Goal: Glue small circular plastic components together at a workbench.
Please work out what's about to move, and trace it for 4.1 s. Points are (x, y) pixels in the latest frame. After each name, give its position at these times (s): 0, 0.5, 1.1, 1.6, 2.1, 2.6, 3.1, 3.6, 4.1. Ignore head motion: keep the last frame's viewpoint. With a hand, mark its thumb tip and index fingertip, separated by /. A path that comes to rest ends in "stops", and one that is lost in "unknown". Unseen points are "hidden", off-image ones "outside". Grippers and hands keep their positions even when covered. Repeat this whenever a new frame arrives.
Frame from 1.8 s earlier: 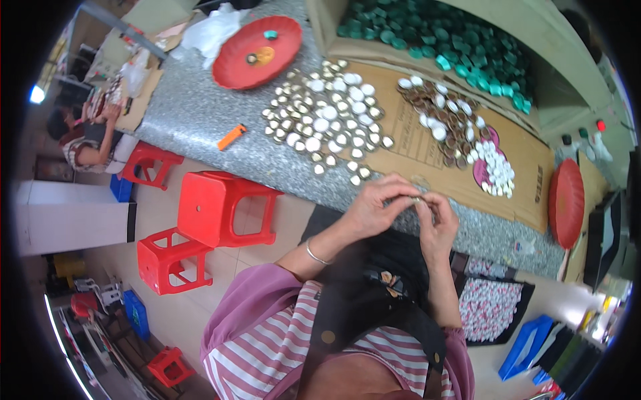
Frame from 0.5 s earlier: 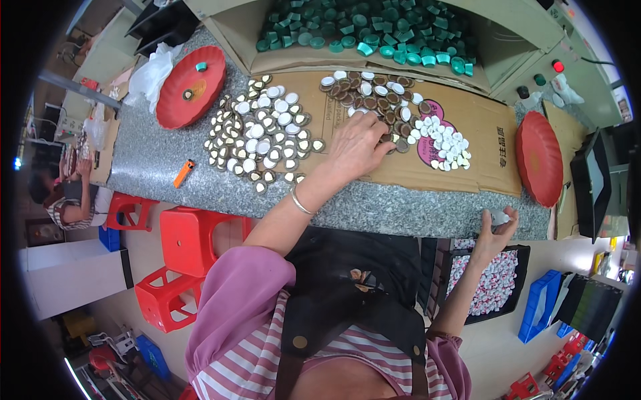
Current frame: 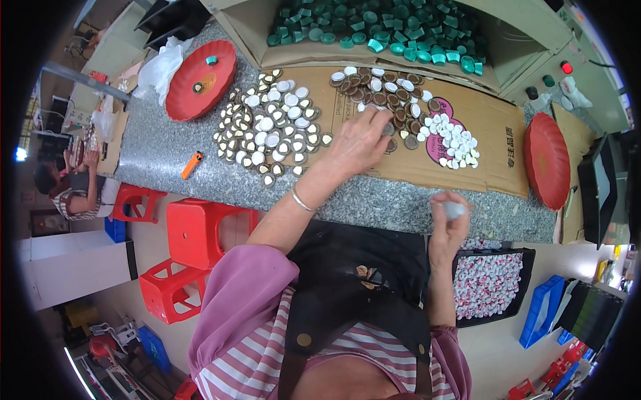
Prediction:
small translucent glue bottle: (452, 210) (410, 177) (405, 182) (425, 206) (417, 206) (401, 207) stops
round brown button base: (388, 129) (382, 181) (377, 183) (366, 180) stops
left hand: (385, 137)/(389, 116) (377, 192)/(383, 171) (372, 196)/(377, 171) (360, 190)/(372, 167) (357, 180)/(371, 163) (357, 181)/(372, 167) stops
right hand: (441, 204)/(449, 195) (393, 177)/(400, 165) (392, 183)/(398, 168) (416, 215)/(432, 193) (411, 213)/(426, 195) (396, 214)/(409, 197) (395, 213)/(408, 195) unknown

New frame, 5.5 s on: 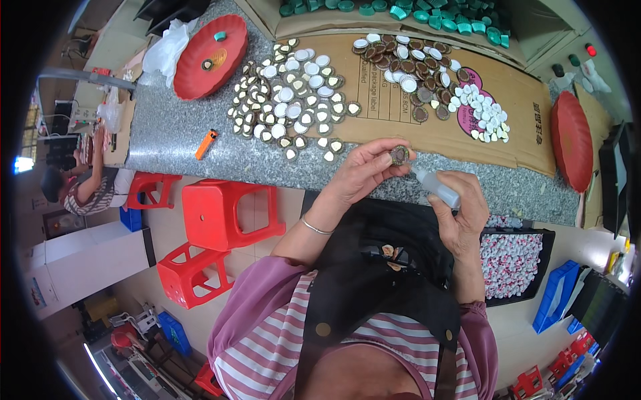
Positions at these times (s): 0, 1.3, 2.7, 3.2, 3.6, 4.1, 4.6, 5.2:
small translucent glue bottle: (438, 187) (536, 191) (534, 185) stops
small gold button insert: hidden hidden (431, 162) (415, 163) (406, 161) (402, 159) stops
left hand: (390, 155)/(406, 143) (383, 158)/(398, 144) (391, 161)/(404, 144) (396, 166)/(406, 146) (396, 167)/(406, 148) (394, 166)/(403, 146) (394, 169)/(404, 149) (392, 160)/(398, 150)
right hand: (429, 194)/(442, 176) (526, 186)/(538, 180) (437, 165)/(435, 156) (421, 165)/(419, 158) (414, 162)/(411, 157) (411, 160)/(408, 156) (407, 163)/(406, 157) (402, 165)/(410, 156)

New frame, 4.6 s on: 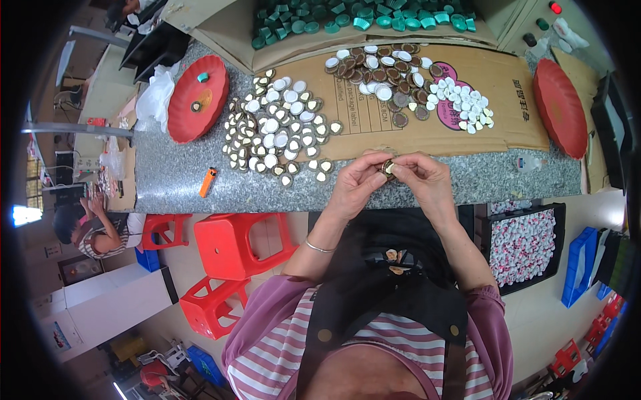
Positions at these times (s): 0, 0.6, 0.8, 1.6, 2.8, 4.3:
small translucent glue bottle: (530, 164) (530, 164) (530, 164) (530, 164) (530, 164) (517, 174)
left hand: (384, 178)/(390, 156) (379, 169)/(383, 159) (382, 166)/(384, 156) (389, 170)/(392, 158) (381, 171)/(383, 157) (344, 66)/(347, 59)
right hand: (395, 169)/(393, 164) (390, 172)/(396, 163) (393, 170)/(397, 162) (402, 164)/(400, 161) (398, 163)/(390, 154) (503, 169)/(510, 159)

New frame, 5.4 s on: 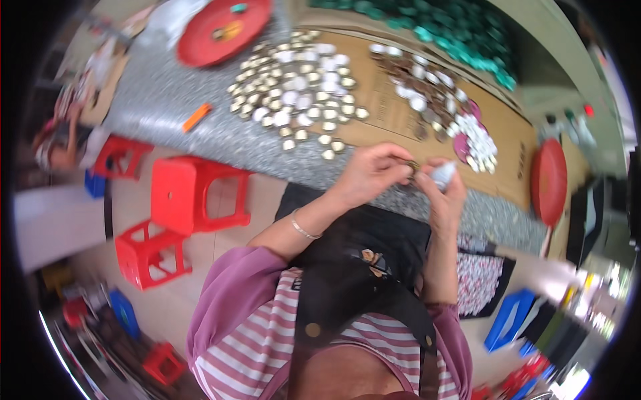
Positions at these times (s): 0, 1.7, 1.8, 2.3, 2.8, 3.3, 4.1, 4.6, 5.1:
small translucent glue bottle: (443, 175) (468, 206) (470, 209) (455, 205) (448, 203) hidden hidden (451, 203) (450, 205)
left hand: (407, 172)/(413, 162) (395, 175)/(408, 154) stops
right hand: (420, 175)/(430, 164) (452, 209)/(470, 192) (455, 213)/(477, 201) (439, 212)/(458, 196) (433, 210)/(451, 195) unknown

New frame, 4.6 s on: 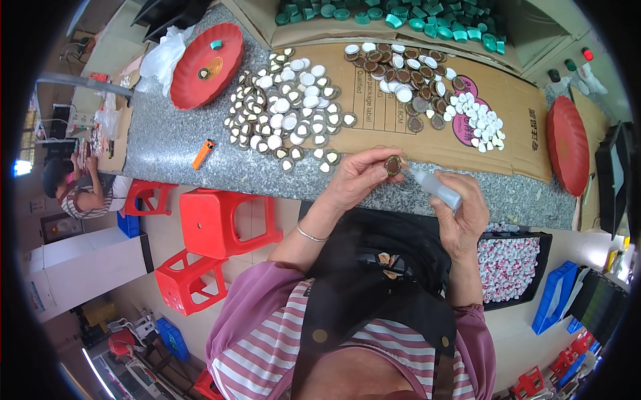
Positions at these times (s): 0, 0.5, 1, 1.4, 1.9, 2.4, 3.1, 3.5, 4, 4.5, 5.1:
small translucent glue bottle: (439, 189) (438, 191) (437, 193) (435, 195) (434, 195) (436, 193) (535, 201) stops
left hand: (385, 171)/(400, 152) (383, 169)/(398, 151) (380, 165)/(395, 147) (380, 164)/(395, 146) (383, 168)/(399, 151) (381, 167)/(397, 150) (371, 165)/(386, 147) (373, 166)/(388, 148) (380, 166)/(393, 146) (378, 166)/(389, 144) (386, 172)/(394, 149)

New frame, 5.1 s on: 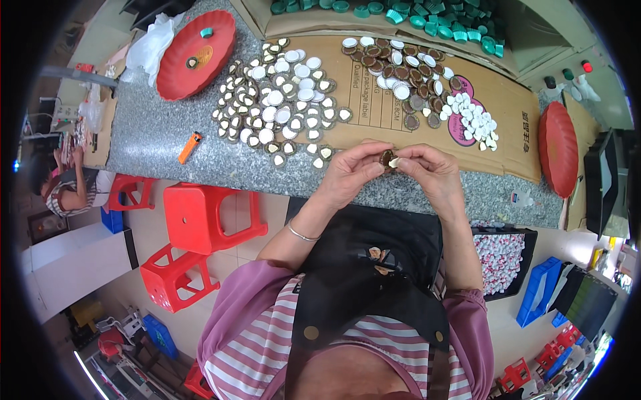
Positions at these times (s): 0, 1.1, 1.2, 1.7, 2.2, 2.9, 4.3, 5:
left hand: (381, 170)/(390, 146) (385, 172)/(392, 150) (384, 172)/(391, 150) (385, 175)/(394, 153) (384, 175)/(393, 152) (382, 179)/(392, 155) (384, 167)/(387, 154) (388, 171)/(392, 159)
right hand: (401, 162)/(398, 156) (396, 164)/(393, 159) (396, 164)/(394, 159) (401, 166)/(397, 159) (397, 166)/(394, 160) (398, 167)/(394, 162) (394, 173)/(401, 161) (402, 171)/(402, 163)

